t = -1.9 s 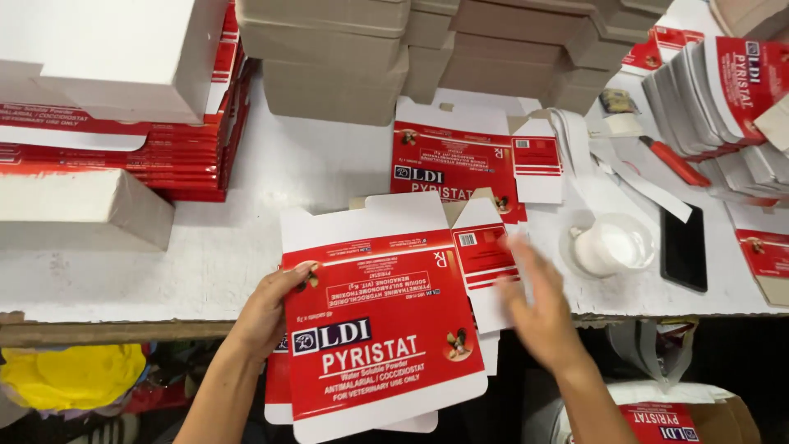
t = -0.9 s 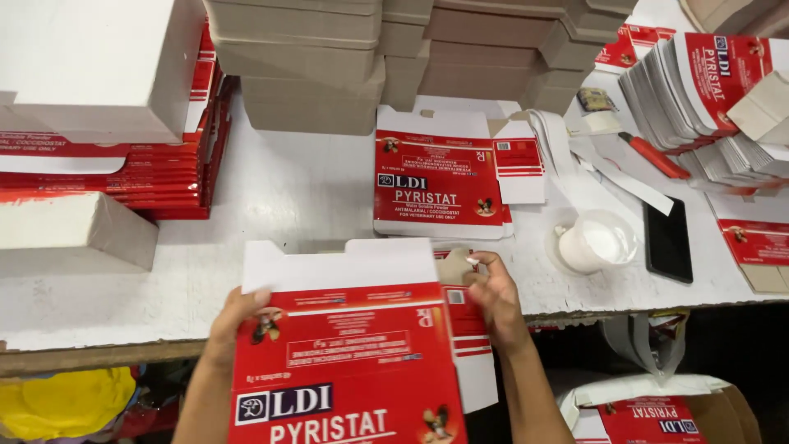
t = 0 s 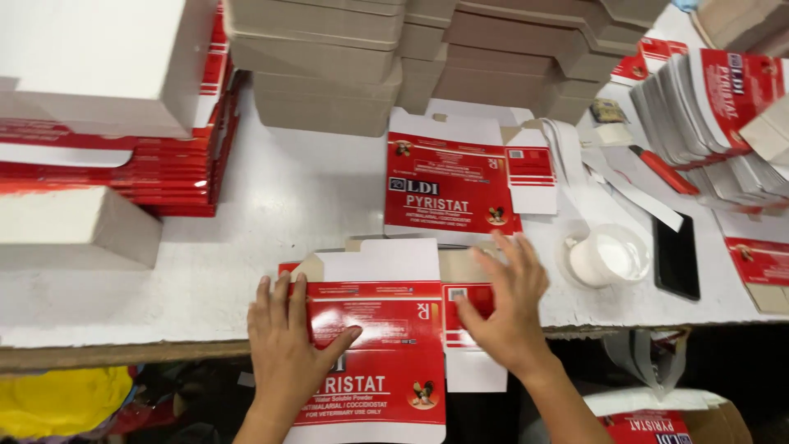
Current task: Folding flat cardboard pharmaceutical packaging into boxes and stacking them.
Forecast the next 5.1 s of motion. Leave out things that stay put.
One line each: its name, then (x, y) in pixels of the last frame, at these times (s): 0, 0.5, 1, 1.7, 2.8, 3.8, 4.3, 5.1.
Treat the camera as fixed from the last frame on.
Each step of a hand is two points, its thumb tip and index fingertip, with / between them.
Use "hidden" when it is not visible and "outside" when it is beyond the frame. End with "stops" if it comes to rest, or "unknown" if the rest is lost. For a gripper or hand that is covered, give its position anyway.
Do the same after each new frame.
red and white Pyristat carton: (376, 342) (379, 342) (367, 346) (377, 361) (373, 356) (266, 404) hidden hidden
red and white Pyristat carton: (456, 175) (456, 175) (456, 175) (456, 175) (456, 175) (379, 326) (343, 342) (363, 349)
left hand: (355, 332)/(299, 278) (355, 336)/(294, 280) (291, 316)/(295, 274) (342, 296)/(316, 262) (342, 291)/(303, 249) (292, 280)/(318, 295) (231, 306)/(264, 294) (269, 293)/(288, 298)
right hand: (457, 299)/(474, 251) (339, 293)/(320, 261) (469, 278)/(517, 229) (424, 270)/(411, 234) (466, 281)/(493, 244) (463, 375)/(454, 329) (483, 335)/(518, 241) (477, 305)/(482, 263)

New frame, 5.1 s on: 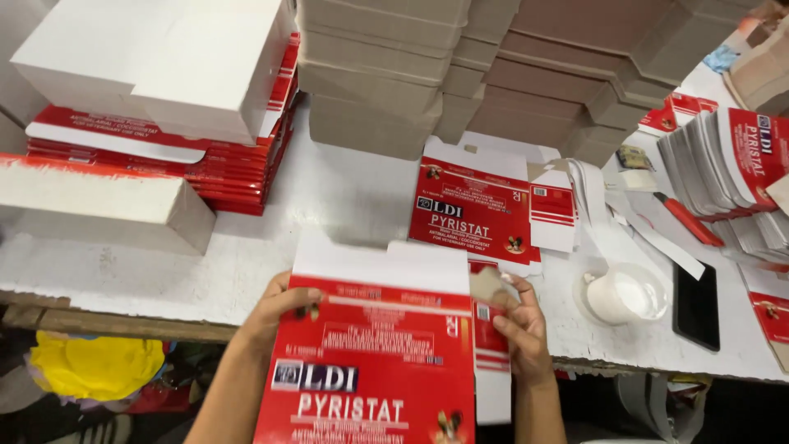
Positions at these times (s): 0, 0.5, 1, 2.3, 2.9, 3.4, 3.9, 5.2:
red and white Pyristat carton: (385, 352) (398, 337) (403, 337) (408, 339) (401, 336) (409, 339) (413, 342) (405, 340)
left hand: (309, 284)/(325, 291) (374, 320)/(330, 255) (386, 320)/(350, 262) (372, 314)/(345, 257) (374, 320)/(345, 263) (384, 322)/(351, 259) (379, 323)/(345, 262) (375, 326)/(340, 267)
right hand: (498, 321)/(506, 282) (492, 307)/(546, 275) (498, 315)/(552, 276) (496, 308)/(558, 278) (493, 305)/(557, 275) (499, 303)/(564, 273) (584, 339)/(654, 313) (660, 334)/(660, 307)

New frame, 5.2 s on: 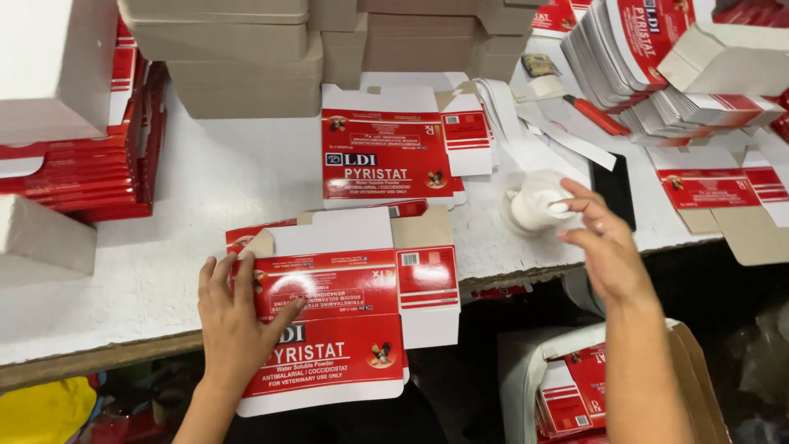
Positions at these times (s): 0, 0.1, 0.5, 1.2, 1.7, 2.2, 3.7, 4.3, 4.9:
red and white Pyristat carton: (335, 308) (338, 305) (335, 311) (328, 313) (316, 321) (320, 326) (329, 324) (330, 307) (319, 378)
red and white Pyristat carton: (394, 144) (394, 144) (394, 144) (394, 144) (394, 144) (394, 144) (394, 144) (403, 146) (332, 207)
left hand: (301, 303)/(246, 254) (301, 304)/(247, 256) (304, 304)/(249, 260) (298, 304)/(240, 258) (213, 284)/(223, 248) (248, 277)/(251, 276) (315, 295)/(244, 232) (340, 292)/(332, 255) (283, 288)/(288, 262)
right hand: (563, 236)/(559, 212) (512, 247)/(509, 218) (428, 261)/(437, 215) (285, 273)/(264, 245) (413, 233)/(457, 174) (392, 229)/(404, 185) (416, 235)/(437, 195) (462, 140)/(500, 85) (486, 212)/(575, 154)

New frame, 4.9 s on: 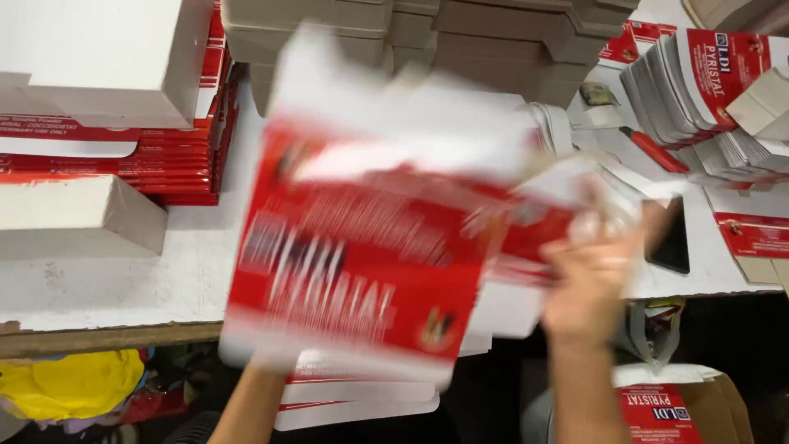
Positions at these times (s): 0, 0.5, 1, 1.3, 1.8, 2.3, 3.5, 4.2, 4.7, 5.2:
red and white Pyristat carton: (388, 222) (386, 339) (356, 349) (363, 322) (373, 319) (377, 317) (356, 321) (361, 323) (366, 320) (360, 339)
left hand: (331, 295)/(338, 270) (317, 273)/(330, 262) (241, 269)/(258, 263) (315, 299)/(281, 249) (357, 318)/(300, 264) (353, 313)/(288, 265) (296, 276)/(281, 252) (356, 305)/(304, 250) (353, 311)/(293, 249) (336, 285)/(305, 254)
right hand: (553, 249)/(658, 201) (506, 268)/(489, 227) (493, 279)/(473, 249) (469, 282)/(496, 227) (470, 273)/(480, 239) (324, 287)/(304, 247) (398, 234)/(404, 200) (410, 269)/(409, 218) (504, 254)/(538, 224) (463, 256)/(470, 222)

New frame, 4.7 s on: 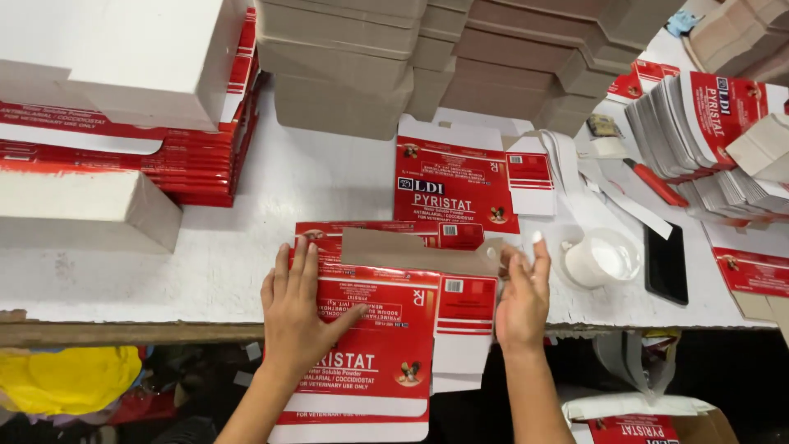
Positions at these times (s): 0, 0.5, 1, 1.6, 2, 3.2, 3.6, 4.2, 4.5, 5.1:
red and white Pyristat carton: (376, 323) (369, 342) (373, 335) (369, 334) (370, 340) (363, 331) (368, 337) (371, 324) hidden hidden
bunch of folded red cartons: (394, 231) (394, 231) (394, 231) (394, 231) (394, 231) (394, 231) (390, 300) (388, 307) (391, 259) (395, 273)
left hand: (364, 314)/(310, 250) (349, 288)/(320, 256) (391, 310)/(358, 244) (389, 284)/(381, 257) (418, 307)/(387, 248) (440, 299)/(424, 272) (321, 298)/(260, 256) (299, 276)/(283, 240) (296, 300)/(241, 195) (375, 287)/(300, 158)
right hand: (511, 266)/(544, 238) (471, 266)/(479, 234) (474, 269)/(497, 241) (455, 250)/(467, 222) (459, 243)/(495, 208) (435, 220)/(506, 197) (494, 249)/(548, 223) (491, 281)/(547, 232) (485, 303)/(542, 192) (453, 277)/(657, 165)

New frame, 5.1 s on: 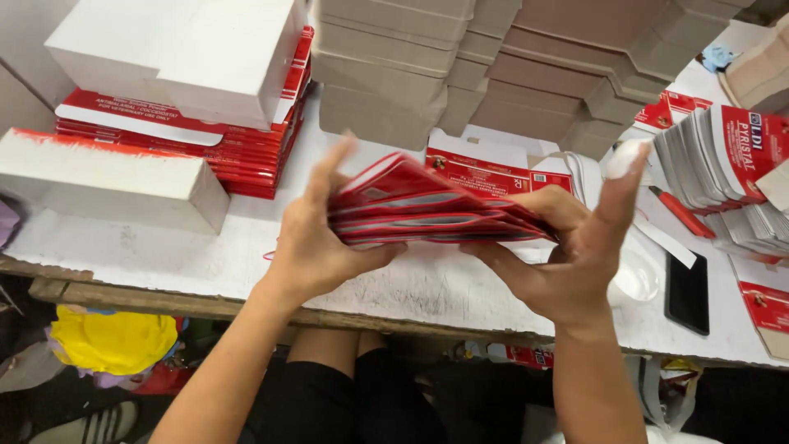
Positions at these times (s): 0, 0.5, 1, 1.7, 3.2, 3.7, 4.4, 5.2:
bunch of folded red cartons: (425, 210) (399, 194) (368, 192) (364, 227) (387, 247) (409, 245) (409, 254) (402, 237)
left hand: (402, 251)/(349, 140) (361, 248)/(328, 168) (337, 233)/(318, 190) (410, 247)/(422, 208) (301, 273)/(251, 202) (317, 282)/(255, 203) (300, 259)/(294, 254) (204, 272)/(198, 243)
right hand: (470, 248)/(642, 148) (507, 183)/(526, 129) (465, 198)/(483, 159) (501, 249)/(590, 148) (499, 276)/(588, 226) (499, 272)/(577, 208) (496, 257)/(581, 196) (495, 257)/(576, 198)

